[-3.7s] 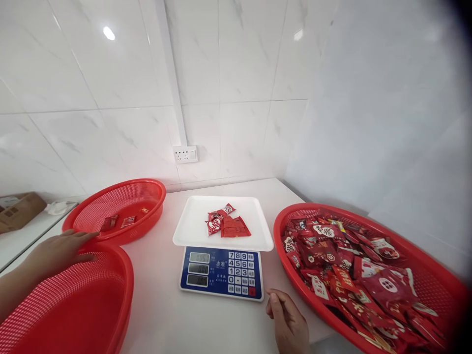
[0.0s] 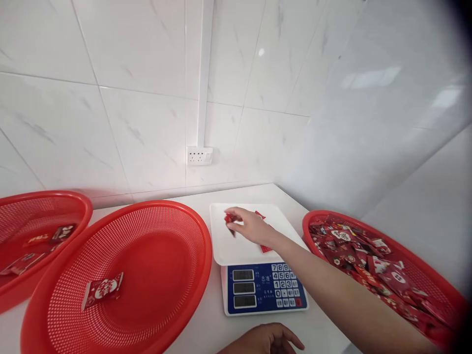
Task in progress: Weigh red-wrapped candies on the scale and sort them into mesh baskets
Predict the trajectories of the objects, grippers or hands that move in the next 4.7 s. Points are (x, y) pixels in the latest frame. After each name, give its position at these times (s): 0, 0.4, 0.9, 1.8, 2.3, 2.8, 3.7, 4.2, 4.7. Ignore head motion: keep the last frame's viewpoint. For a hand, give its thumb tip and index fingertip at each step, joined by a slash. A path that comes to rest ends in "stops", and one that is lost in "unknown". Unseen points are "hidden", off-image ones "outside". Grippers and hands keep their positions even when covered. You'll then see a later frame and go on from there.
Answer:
small dark red candy: (230, 222) (133, 271) stops
small red and white candy: (260, 215) (248, 222) (152, 251) hidden hidden hidden hidden hidden hidden
large red and yellow packet: (265, 248) (265, 248) (265, 248) (178, 256) hidden hidden hidden hidden (160, 265)
left hand: outside/(302, 350) outside/(298, 344) outside/(293, 340) outside/(293, 345) outside/(292, 333) outside/(294, 336) unknown
right hand: (231, 221)/(224, 211) (248, 225)/(242, 219) (245, 222)/(237, 203) (197, 265)/(209, 201) (356, 282)/(339, 260) (348, 290)/(325, 246) (359, 256)/(343, 243) (351, 285)/(332, 261) (375, 255)/(368, 250)

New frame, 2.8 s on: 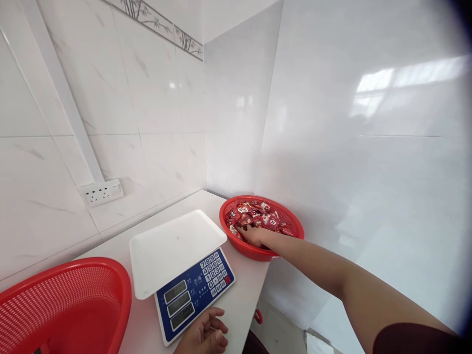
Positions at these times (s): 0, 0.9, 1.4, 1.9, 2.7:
right hand: (252, 250)/(237, 226) (251, 223)/(242, 219) (252, 245)/(242, 235) (249, 219)/(247, 218) (197, 223)/(198, 223)

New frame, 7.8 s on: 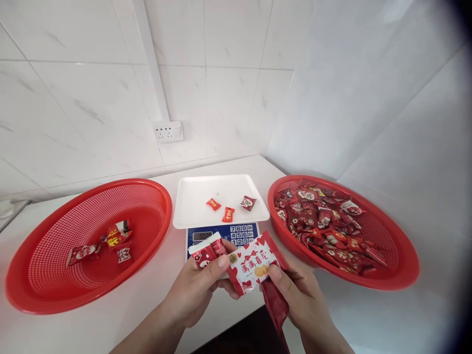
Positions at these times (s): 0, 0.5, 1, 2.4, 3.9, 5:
white packet with red hearts: (253, 264) (258, 260) (250, 255) (232, 197) stops
red packet with white edges: (207, 252) (206, 257) (195, 250) (228, 255) (230, 228) (229, 237)
dark red packet with round logo: (275, 303) (278, 307) (276, 314) (252, 271) (265, 285) (264, 283)
left hand: (231, 258)/(237, 256) (235, 263)/(233, 251) (228, 251)/(224, 254) (239, 266)/(237, 262) (238, 231)/(237, 223) (235, 235)/(238, 228)
right hand: (267, 264)/(250, 266) (274, 268)/(260, 279) (273, 268)/(254, 286) (239, 245)/(235, 254) (254, 257)/(244, 258) (255, 255)/(244, 251)

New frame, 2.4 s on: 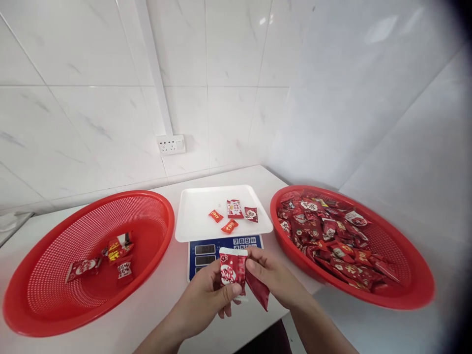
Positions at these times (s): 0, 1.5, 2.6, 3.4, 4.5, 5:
red packet with white edges: (232, 269) (233, 241) (233, 250) (208, 222) (202, 215) (202, 215)
dark red packet with round logo: (257, 287) (271, 303) (270, 301) (269, 302) (246, 311) (241, 307)
left hand: (243, 281)/(241, 277) (242, 244)/(240, 236) (239, 249)/(242, 240) (207, 224)/(207, 214) (247, 327)/(248, 306) unknown
right hand: (243, 259)/(239, 268) (259, 272)/(248, 273) (259, 269)/(249, 265) (261, 272)/(250, 269) (248, 306)/(239, 300) (322, 237)/(306, 230)

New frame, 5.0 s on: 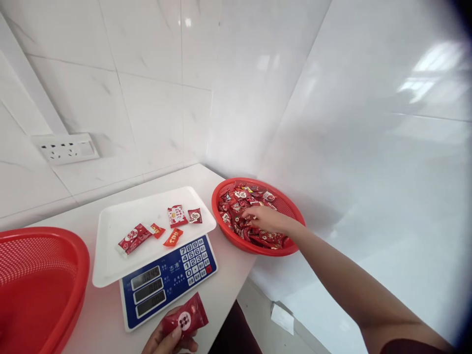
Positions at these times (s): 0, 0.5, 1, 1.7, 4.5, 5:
small maroon candy with white label: (195, 215) (195, 215) (198, 217) (184, 218) stops
dark red packet with round logo: (196, 326) (191, 325) (186, 323) (190, 331) (202, 294) (202, 293)
small orange candy: hidden (235, 204) (188, 236) stops
right hand: (252, 221)/(241, 219) (233, 210)/(233, 207) (201, 223)/(196, 213) (196, 315)/(184, 299) (213, 294)/(200, 297) (211, 295)/(201, 296)

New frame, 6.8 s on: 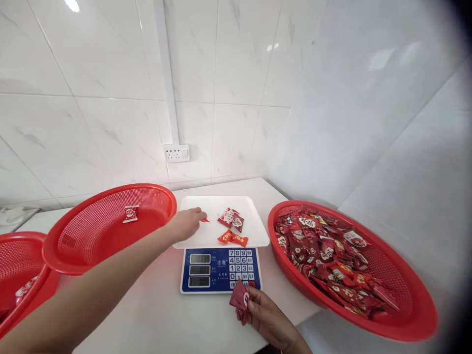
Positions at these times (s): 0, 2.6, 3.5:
small orange candy: (204, 219) (96, 244) (96, 244)
small maroon candy with white label: (237, 223) (237, 223) (236, 214)
dark red packet with round logo: (243, 298) (227, 298) (206, 308)
left hand: (195, 219)/(205, 220) (168, 306)/(174, 270) (204, 296)/(215, 293)
right hand: (249, 303)/(239, 300) (232, 304)/(229, 304) (239, 218)/(234, 215)

